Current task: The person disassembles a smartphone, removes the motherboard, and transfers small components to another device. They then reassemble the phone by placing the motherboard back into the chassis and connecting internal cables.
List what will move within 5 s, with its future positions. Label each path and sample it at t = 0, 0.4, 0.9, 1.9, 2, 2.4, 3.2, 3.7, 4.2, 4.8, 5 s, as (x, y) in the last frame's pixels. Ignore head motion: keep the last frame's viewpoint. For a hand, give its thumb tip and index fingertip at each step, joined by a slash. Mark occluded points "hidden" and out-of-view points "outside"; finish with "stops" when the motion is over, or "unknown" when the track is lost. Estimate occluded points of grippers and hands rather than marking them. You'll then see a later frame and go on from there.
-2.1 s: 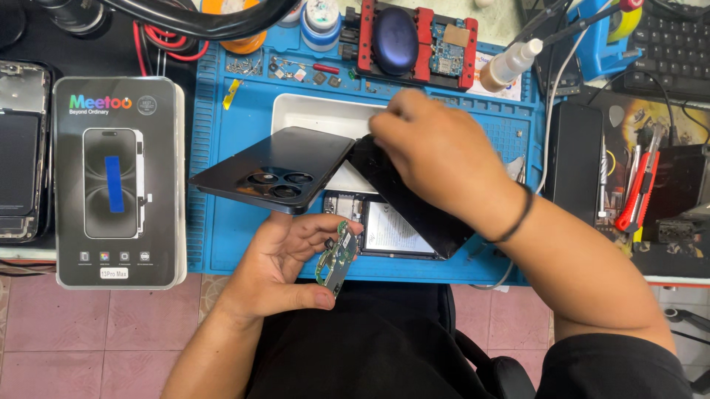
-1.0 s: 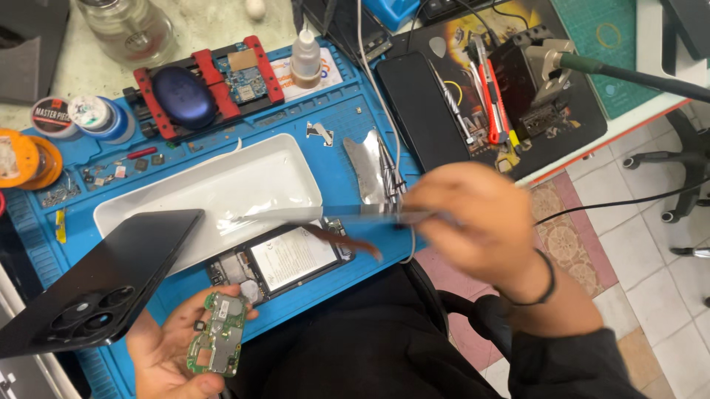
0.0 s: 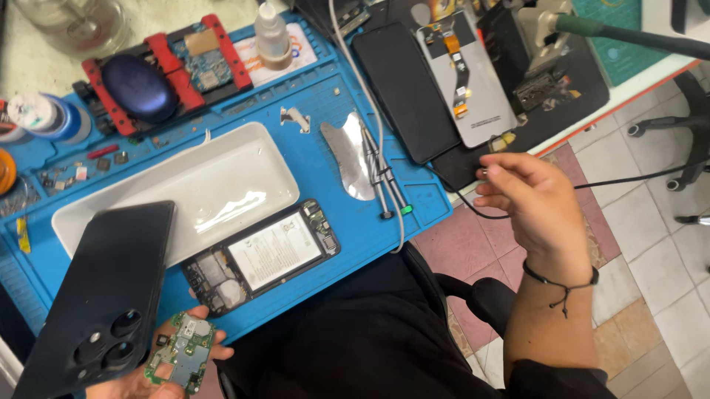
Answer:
dark blue phone back cover: (103, 297) (140, 278) stops
green motherboard: (181, 352) (224, 347) outside (308, 282) (316, 280) (342, 281) (327, 241) (370, 241) (375, 244) (383, 248) (388, 254)
small camera module: (485, 172) (460, 176) (390, 228) (392, 244) (396, 243) (404, 246) hidden hidden hidden hidden hidden
left hand: (168, 352)/(165, 288) (219, 369)/(179, 298) outside/(240, 350) (360, 307)/(238, 239) (360, 303)/(251, 231) (361, 298)/(294, 209) (357, 260)/(347, 198) (395, 271)/(386, 236) (383, 280)/(389, 258) (374, 291)/(401, 273) (386, 296)/(415, 280)
right hand: (496, 168)/(487, 158) (471, 178)/(463, 170) (397, 233)/(388, 220) (405, 258)/(388, 231) (407, 259)/(392, 230) (409, 251)/(399, 234) (386, 257)/(388, 230) (393, 258)/(395, 228) (394, 267)/(397, 235) (392, 267)/(397, 250) (393, 274)/(394, 254)

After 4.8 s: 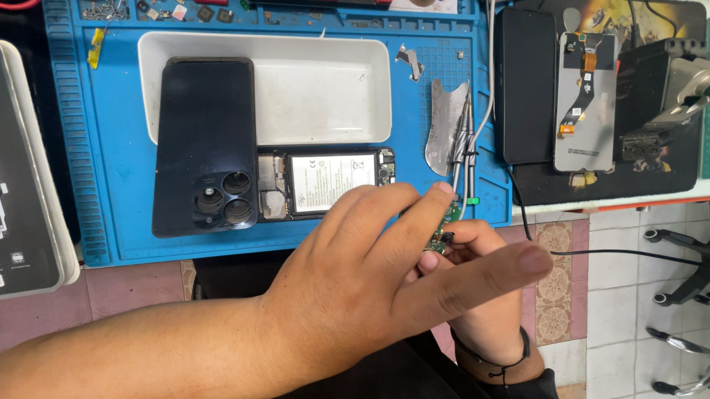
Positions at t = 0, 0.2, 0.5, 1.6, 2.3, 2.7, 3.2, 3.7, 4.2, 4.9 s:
green motherboard: (444, 229) (450, 236) (456, 238) (435, 315) (462, 277) (441, 246) (428, 224) (424, 216) (410, 206) (373, 249)
left hand: (437, 263)/(515, 254) (446, 274)/(517, 267) (455, 289)/(537, 290) (429, 318)/(472, 327) (432, 300)/(482, 345) (456, 311)/(520, 338) (437, 262)/(503, 249) (422, 245)/(484, 224) (427, 245)/(456, 195) (366, 292)/(332, 147)
right hand: (425, 253)/(436, 239) (430, 260)/(438, 241) (433, 259)/(439, 238) (421, 331)/(443, 298) (431, 288)/(452, 277) (424, 264)/(438, 253) (420, 248)/(437, 238) (425, 242)/(435, 237) (425, 237)/(438, 224) (428, 241)/(427, 202)

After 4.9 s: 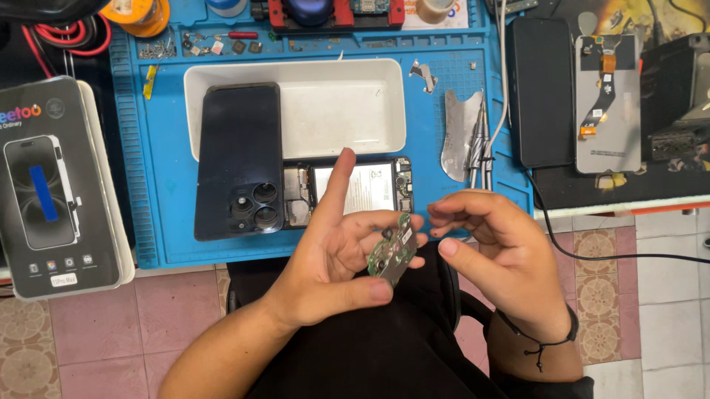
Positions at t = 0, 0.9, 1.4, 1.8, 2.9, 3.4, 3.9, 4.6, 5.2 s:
dark blue phone back cover: (240, 160) (261, 117) (298, 78) (299, 111) stops
green motherboard: (392, 253) (259, 330) (247, 273) (247, 254) (251, 243) (267, 239) (281, 223) (277, 219) (284, 220)
small camera module: hidden hidden (247, 299) (252, 278) (254, 265) (271, 262) (273, 253) (277, 241) (282, 243)
phone chassis with battery: (351, 192) (351, 192) (351, 192) (351, 192) (340, 213) (336, 208) stops
left hand: (384, 293)/(352, 157) (268, 390)/(226, 265) (280, 313)/(175, 221) (286, 290)/(171, 209) (282, 286)/(173, 197) (298, 283)/(214, 198) (309, 261)/(257, 184) (302, 261)/(258, 175) (308, 267)/(268, 176)
right hand: (447, 245)/(445, 207) (301, 137)/(280, 111) (260, 46)/(269, 11) (249, 80)/(237, 39) (380, 248)/(364, 168) (421, 234)/(432, 166) (411, 220)/(417, 171) (391, 246)/(383, 173) (384, 246)/(368, 172)

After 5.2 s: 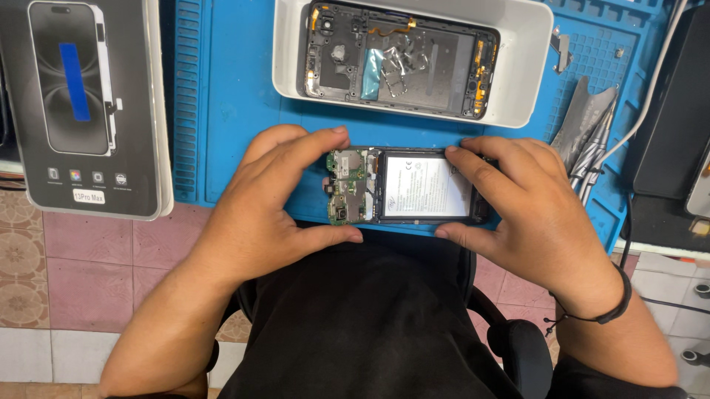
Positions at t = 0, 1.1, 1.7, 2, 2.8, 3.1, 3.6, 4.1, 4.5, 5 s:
green motherboard: (347, 186) (354, 184) (356, 187) (355, 185) (355, 184) (356, 185) (356, 184) (361, 159) (389, 219) (418, 257)
small camera module: (339, 212) (346, 212) (348, 211) (346, 210) (344, 208) (345, 209) (345, 208) (337, 182) (361, 213) (391, 250)
phone chassis with battery: (410, 186) (411, 186) (412, 186) (411, 186) (412, 186) (412, 187) (412, 186) (403, 189) (389, 269) (407, 299)
left hand: (358, 241)/(345, 131) (361, 238)/(348, 120) (365, 235)/(356, 126) (363, 231)/(348, 120) (349, 227)/(317, 109) (353, 232)/(325, 112) (335, 213)/(308, 98) (336, 247)/(286, 161) (378, 280)/(376, 210) (402, 274)/(415, 247)
right hand: (441, 238)/(452, 153) (442, 239)/(452, 154) (448, 237)/(449, 144) (446, 239)/(448, 147) (446, 239)/(449, 145) (446, 238)/(449, 145) (444, 241)/(447, 142) (415, 248)/(468, 176) (440, 264)/(440, 215) (445, 263)/(438, 228)

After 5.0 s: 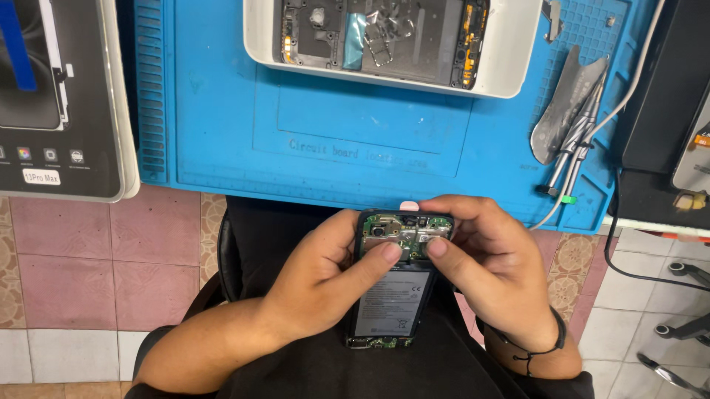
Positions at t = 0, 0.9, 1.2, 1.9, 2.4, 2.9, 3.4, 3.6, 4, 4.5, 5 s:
green motherboard: (406, 237) (408, 256) (409, 252) (432, 279) (437, 292) (433, 290) (437, 278) (428, 266) (426, 258) (419, 246) (402, 230)
small camera module: (378, 231) (399, 252) (402, 251) hidden hidden hidden hidden hidden hidden (403, 240) (379, 224)
phone chassis with battery: (396, 279) (400, 289) (402, 289) (430, 283) (433, 293) (428, 292) (430, 285) (422, 285) (417, 284) (403, 280) (388, 268)
left hand: (390, 255)/(404, 227) (414, 279)/(405, 270) (417, 276)/(408, 268) (428, 307)/(422, 283) (429, 323)/(427, 290) (432, 319)/(429, 286) (432, 302)/(428, 279) (426, 289)/(426, 265) (422, 282)/(424, 253) (405, 267)/(410, 244) (371, 246)/(385, 230)
right hand: (434, 242)/(427, 207) (432, 249)/(451, 226) (436, 253)/(457, 235) (450, 283)/(477, 279) (453, 298)/(473, 301) (455, 291)/(484, 281) (459, 272)/(471, 246) (454, 265)/(466, 233) (451, 255)/(457, 226) (434, 241)/(444, 191) (435, 238)/(433, 206)

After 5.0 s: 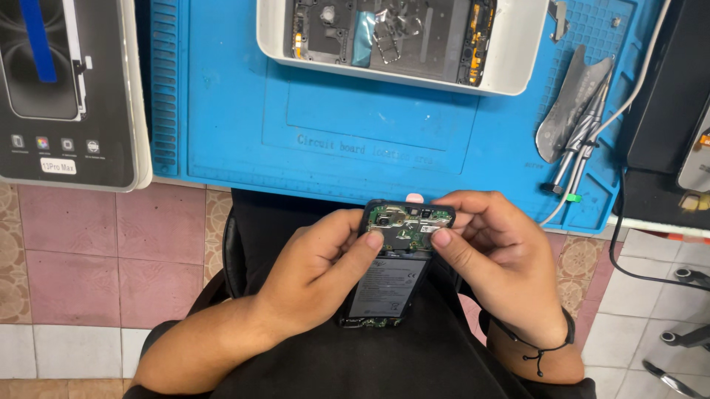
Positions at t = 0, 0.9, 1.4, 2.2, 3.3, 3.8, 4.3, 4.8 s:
green motherboard: (407, 227) (397, 233) (402, 244) (406, 256) (408, 273) (406, 270) (403, 262) (404, 264)
small camera module: (384, 221) (370, 229) (377, 240) (377, 255) (377, 272) (377, 268) stops
phone chassis with battery: (393, 265) (387, 269) (394, 274) (398, 281) (400, 292) (398, 291) stops
left hand: (376, 242)/(390, 227) (386, 254)/(383, 235) (393, 264)/(382, 249) (394, 277)/(383, 259) (393, 293)/(383, 271) (392, 292)/(382, 270) stops
right hand: (440, 235)/(438, 203) (419, 258)/(417, 237) (424, 267)/(427, 251) (425, 282)/(417, 255) (419, 296)/(418, 271) (419, 295)/(414, 271) (423, 284)/(412, 266) (416, 292)/(409, 265)

